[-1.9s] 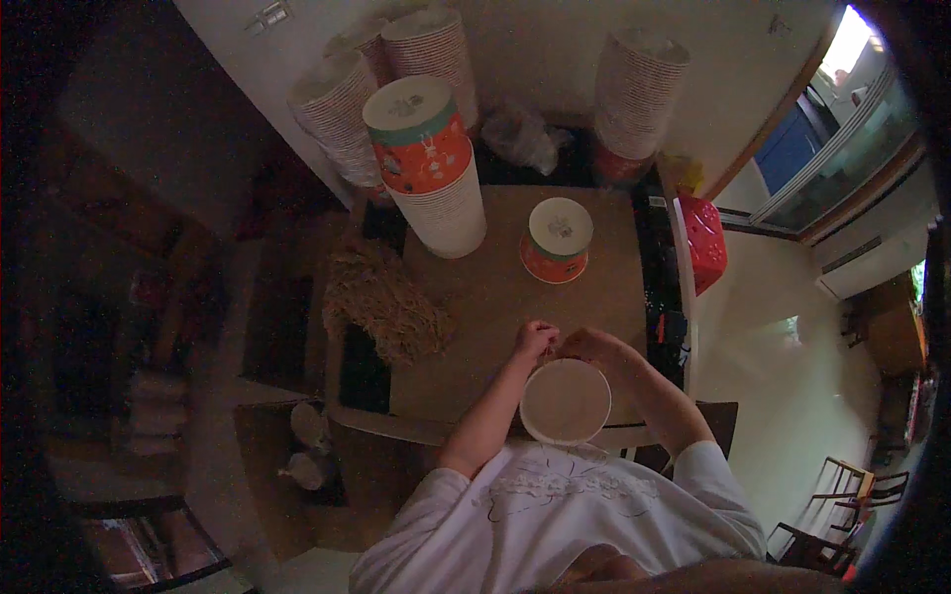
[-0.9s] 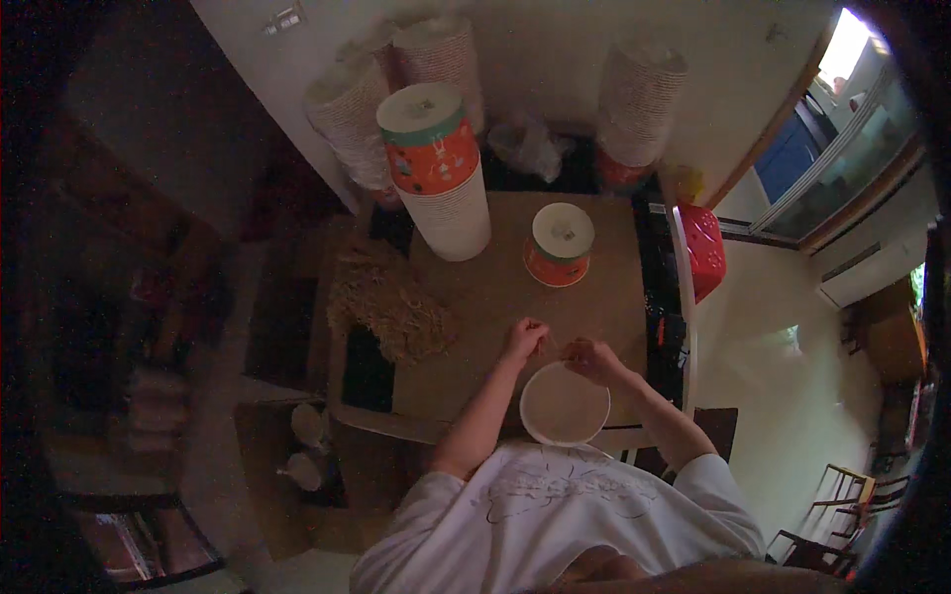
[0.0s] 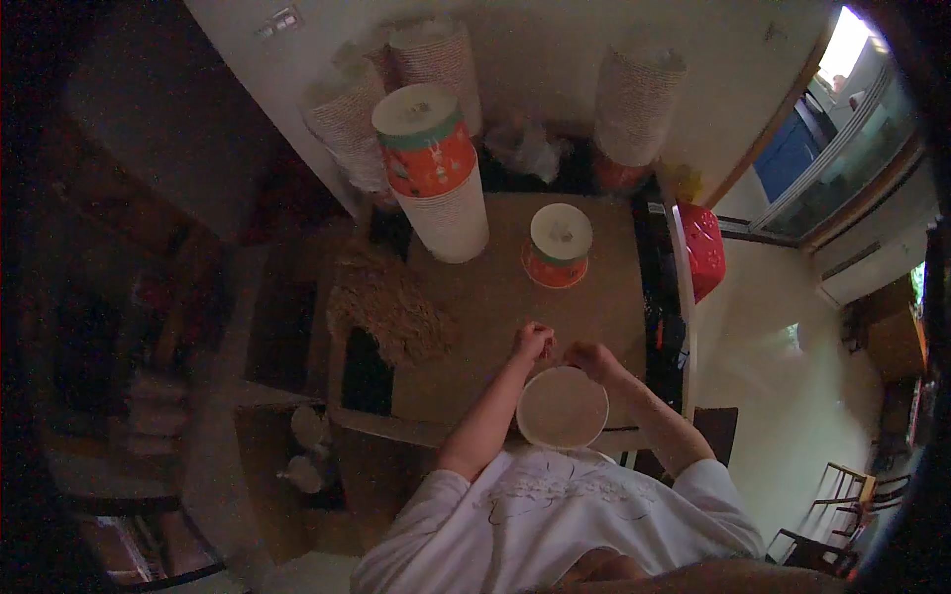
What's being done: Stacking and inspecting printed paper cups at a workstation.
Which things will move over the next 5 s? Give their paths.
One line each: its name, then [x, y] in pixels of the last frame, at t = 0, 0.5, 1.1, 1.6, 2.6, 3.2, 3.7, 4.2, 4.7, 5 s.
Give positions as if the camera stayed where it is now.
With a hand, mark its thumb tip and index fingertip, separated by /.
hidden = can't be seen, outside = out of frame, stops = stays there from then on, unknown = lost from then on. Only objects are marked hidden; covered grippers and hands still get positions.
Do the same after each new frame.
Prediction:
orange printed paper bucket with white interior: [563, 407] [564, 408] [564, 408] [556, 408] [531, 419] [521, 419] [526, 421] [529, 419] stops
left hand: [551, 331]/[550, 333] [556, 346]/[556, 346] [554, 353]/[557, 350] [552, 350]/[547, 351] [556, 367]/[548, 373] [541, 359]/[532, 362] [540, 363]/[536, 371] [555, 364]/[551, 370] [554, 368]/[551, 370] [554, 363]/[553, 358]
right hand: [569, 356]/[567, 357] [562, 354]/[560, 360] [567, 358]/[560, 357] [565, 351]/[564, 351] [563, 380]/[560, 377] [557, 384]/[554, 381] [574, 356]/[574, 357] [563, 345]/[561, 343] [569, 333]/[568, 334] [571, 338]/[571, 336]

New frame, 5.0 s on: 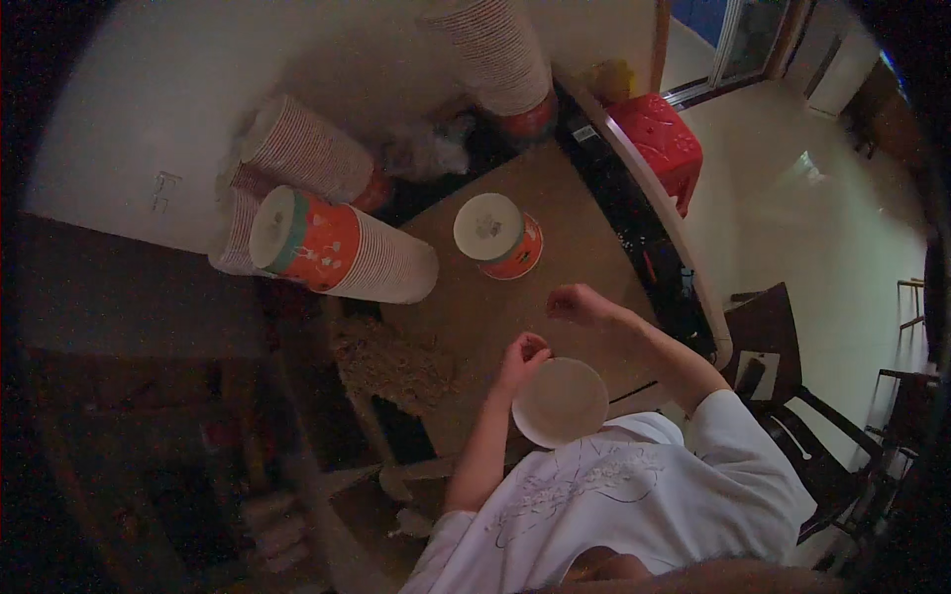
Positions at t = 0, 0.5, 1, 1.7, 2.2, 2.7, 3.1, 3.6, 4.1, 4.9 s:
orange printed paper bucket with white interior: [560, 402] [566, 401] [571, 395] [586, 315] [592, 330] [615, 326] stops
piece of brown twine: hidden hidden hidden [570, 355] [535, 370] [533, 348] [546, 355] hidden hidden [511, 342]
left hand: [547, 351]/[544, 345] [554, 362]/[550, 354] [555, 363]/[550, 355] [523, 348]/[517, 335] [523, 378]/[516, 371] [528, 366]/[525, 363] [542, 376]/[544, 372] [525, 371]/[531, 372] [536, 353]/[541, 346] [513, 338]/[522, 334]
right hand: [556, 314]/[556, 312] [560, 309]/[558, 310] [560, 306]/[559, 306] [578, 362]/[581, 351] [541, 376]/[544, 369] [542, 330]/[546, 326] [550, 338]/[555, 330] [548, 325]/[555, 316] [532, 299]/[538, 296] [503, 350]/[503, 344]

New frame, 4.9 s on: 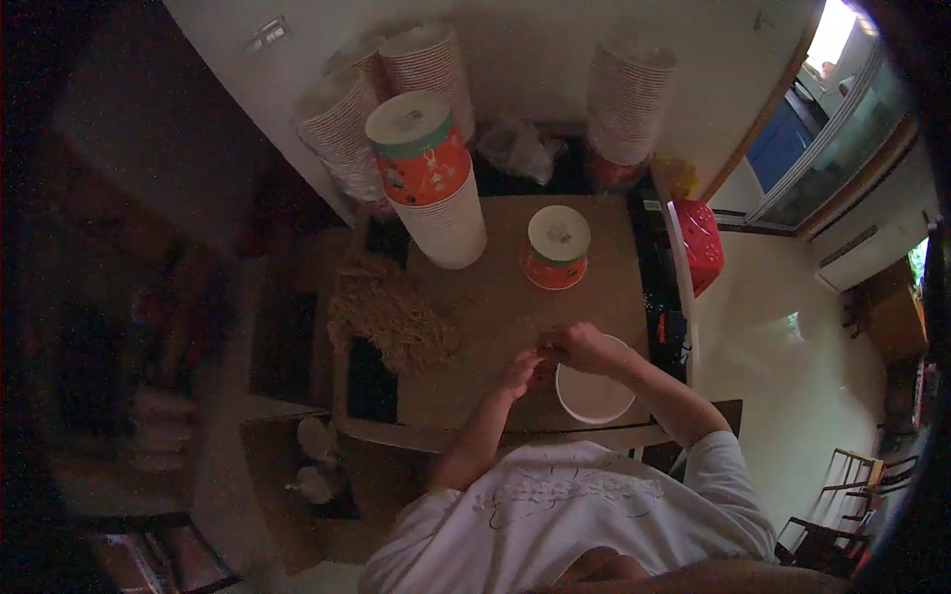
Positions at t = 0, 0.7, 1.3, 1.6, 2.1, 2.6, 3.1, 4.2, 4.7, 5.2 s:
orange printed paper bucket with white interior: [596, 379] [596, 379] [583, 377] [589, 370] [589, 370] [594, 367] [546, 349] [592, 374] [584, 413] [582, 414]
piece of brown twine: [547, 353] [540, 358] [599, 360] hidden hidden hidden [562, 410] [575, 384] [564, 377] [564, 380]
left hand: [542, 353]/[548, 352] [551, 359]/[553, 356] [537, 371]/[541, 366] [535, 392]/[535, 385] [553, 366]/[546, 353] [566, 379]/[567, 373] [529, 391]/[537, 388] [564, 388]/[578, 371] [557, 377]/[564, 366] [555, 380]/[562, 368]
right hand: [549, 354]/[549, 349] [549, 361]/[546, 355] [617, 367]/[612, 357] [670, 312]/[669, 306] [670, 310]/[664, 301] [733, 408]/[743, 391] [590, 421]/[593, 416] [598, 394]/[598, 393] [578, 385]/[572, 382] [577, 381]/[570, 376]

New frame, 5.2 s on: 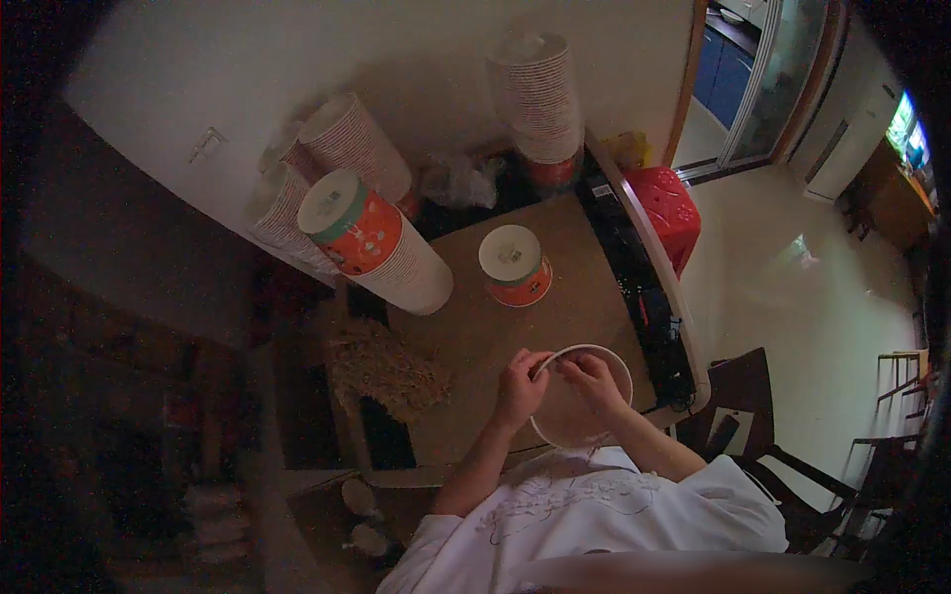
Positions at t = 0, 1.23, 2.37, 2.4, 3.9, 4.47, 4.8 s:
piece of brown twine: [553, 367] [547, 381] [547, 390] [547, 390] [549, 372] [548, 370] [550, 351]
left hand: [544, 369]/[547, 356] [541, 384]/[545, 371] [545, 384]/[539, 387] [544, 381]/[539, 385] [546, 359]/[551, 356] [546, 351]/[546, 355] [546, 340]/[546, 343]
right hand: [566, 364]/[559, 362] [561, 375]/[555, 376] [553, 394]/[553, 395] [552, 392]/[552, 392] [556, 373]/[553, 368] [558, 383]/[555, 378] [556, 362]/[558, 353]

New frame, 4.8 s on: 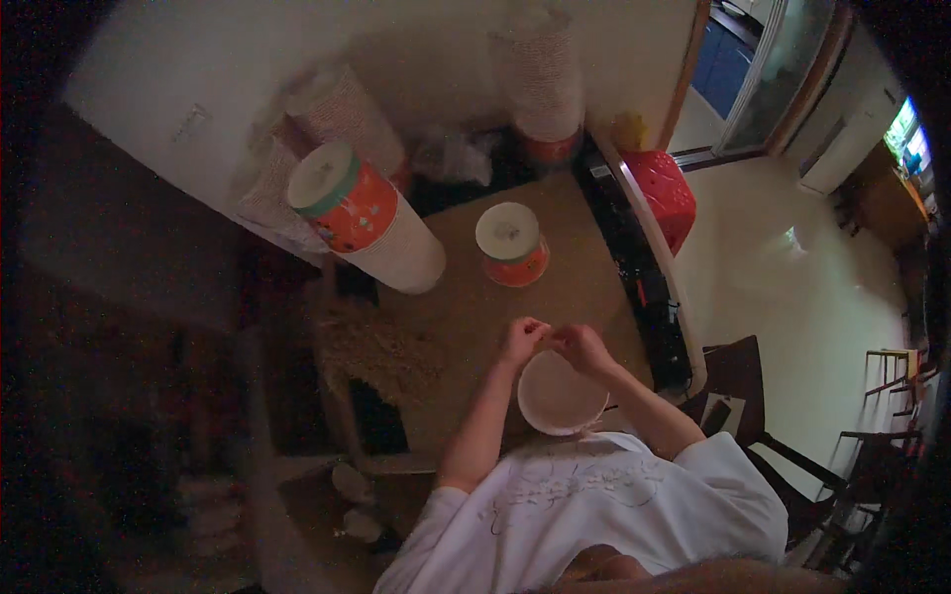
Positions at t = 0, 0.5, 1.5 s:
piece of brown twine: [548, 337] [546, 363] [552, 349]
left hand: [544, 326]/[544, 329] [548, 371]/[551, 369] [547, 350]/[549, 351]

